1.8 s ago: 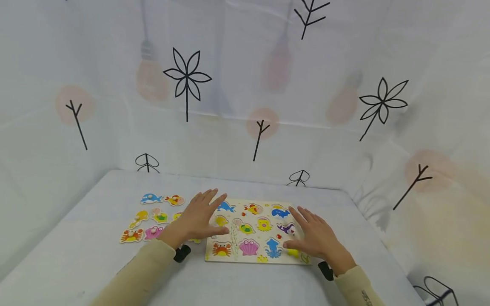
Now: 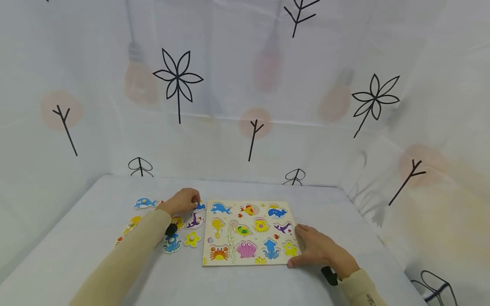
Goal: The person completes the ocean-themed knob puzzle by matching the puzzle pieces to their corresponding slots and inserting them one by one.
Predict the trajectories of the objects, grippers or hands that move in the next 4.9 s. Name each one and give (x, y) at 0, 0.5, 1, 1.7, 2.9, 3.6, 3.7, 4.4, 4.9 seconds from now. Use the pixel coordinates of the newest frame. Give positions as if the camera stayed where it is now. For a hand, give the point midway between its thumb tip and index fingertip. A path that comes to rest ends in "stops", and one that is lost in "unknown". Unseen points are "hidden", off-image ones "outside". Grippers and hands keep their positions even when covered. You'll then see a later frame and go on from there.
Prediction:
blue whale puzzle piece with yellow spout: (198, 206) (198, 206) (203, 204) (231, 207) (268, 216) (266, 216) (266, 215) (273, 214) (275, 212)
left hand: (204, 206) (205, 206) (208, 203) (236, 207) (274, 216) (271, 219) (271, 219) (280, 216) (283, 214)

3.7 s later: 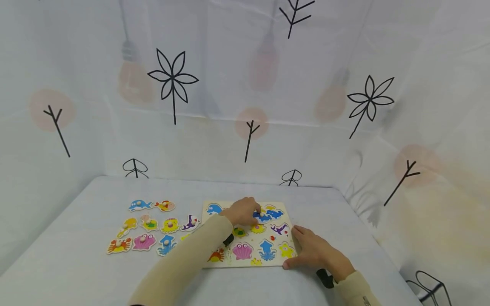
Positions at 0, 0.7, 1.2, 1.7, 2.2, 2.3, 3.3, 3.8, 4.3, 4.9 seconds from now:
blue whale puzzle piece with yellow spout: (262, 217) (269, 215) (271, 214) (274, 213) stops
left hand: (267, 221) (277, 217) (279, 215) stops

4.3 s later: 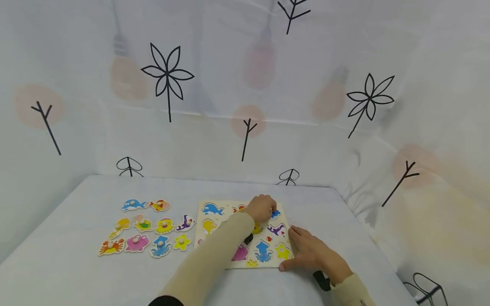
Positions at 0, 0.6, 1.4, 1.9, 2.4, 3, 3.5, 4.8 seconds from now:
left hand: (280, 214) (280, 215) (279, 215) (265, 217) (236, 216) (194, 210) (173, 207) (171, 206)

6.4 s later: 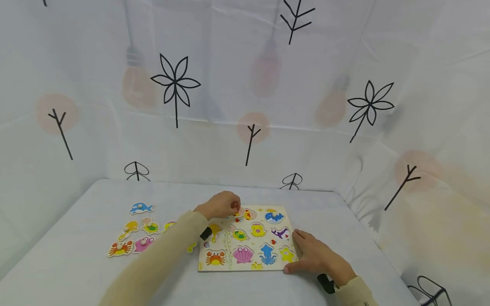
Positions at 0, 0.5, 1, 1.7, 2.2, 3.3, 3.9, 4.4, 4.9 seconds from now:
orange fish puzzle piece: (237, 212) (248, 215) stops
left hand: (244, 212) (254, 215) (257, 215) (257, 215) (246, 212) (188, 211) (161, 207) (149, 209) (148, 209)

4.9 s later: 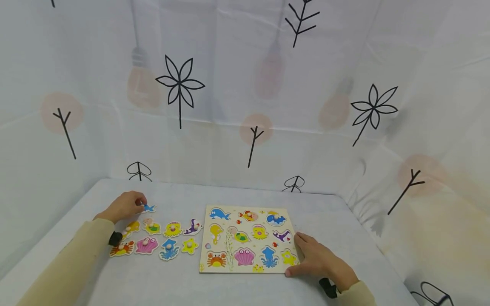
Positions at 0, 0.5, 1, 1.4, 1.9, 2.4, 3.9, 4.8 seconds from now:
light blue dolphin puzzle piece: (146, 207) (148, 207) (162, 207) (183, 209) (203, 210) (217, 213) stops
left hand: (150, 210) (151, 208) (167, 207) (187, 209) (208, 210) (222, 212) (228, 214) (216, 218)

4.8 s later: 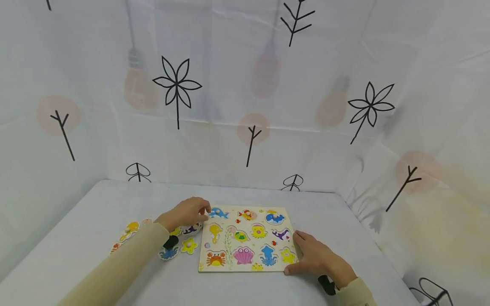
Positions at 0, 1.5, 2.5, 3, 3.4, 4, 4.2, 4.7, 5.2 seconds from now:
purple sea animal puzzle piece: (191, 229) (194, 227) (195, 228) (200, 224) (217, 226) (246, 230) (257, 232) (278, 233) (284, 233)
left hand: (215, 218) (204, 230) (204, 229) (208, 225) (225, 226) (254, 231) (265, 233) (283, 237) (287, 237)

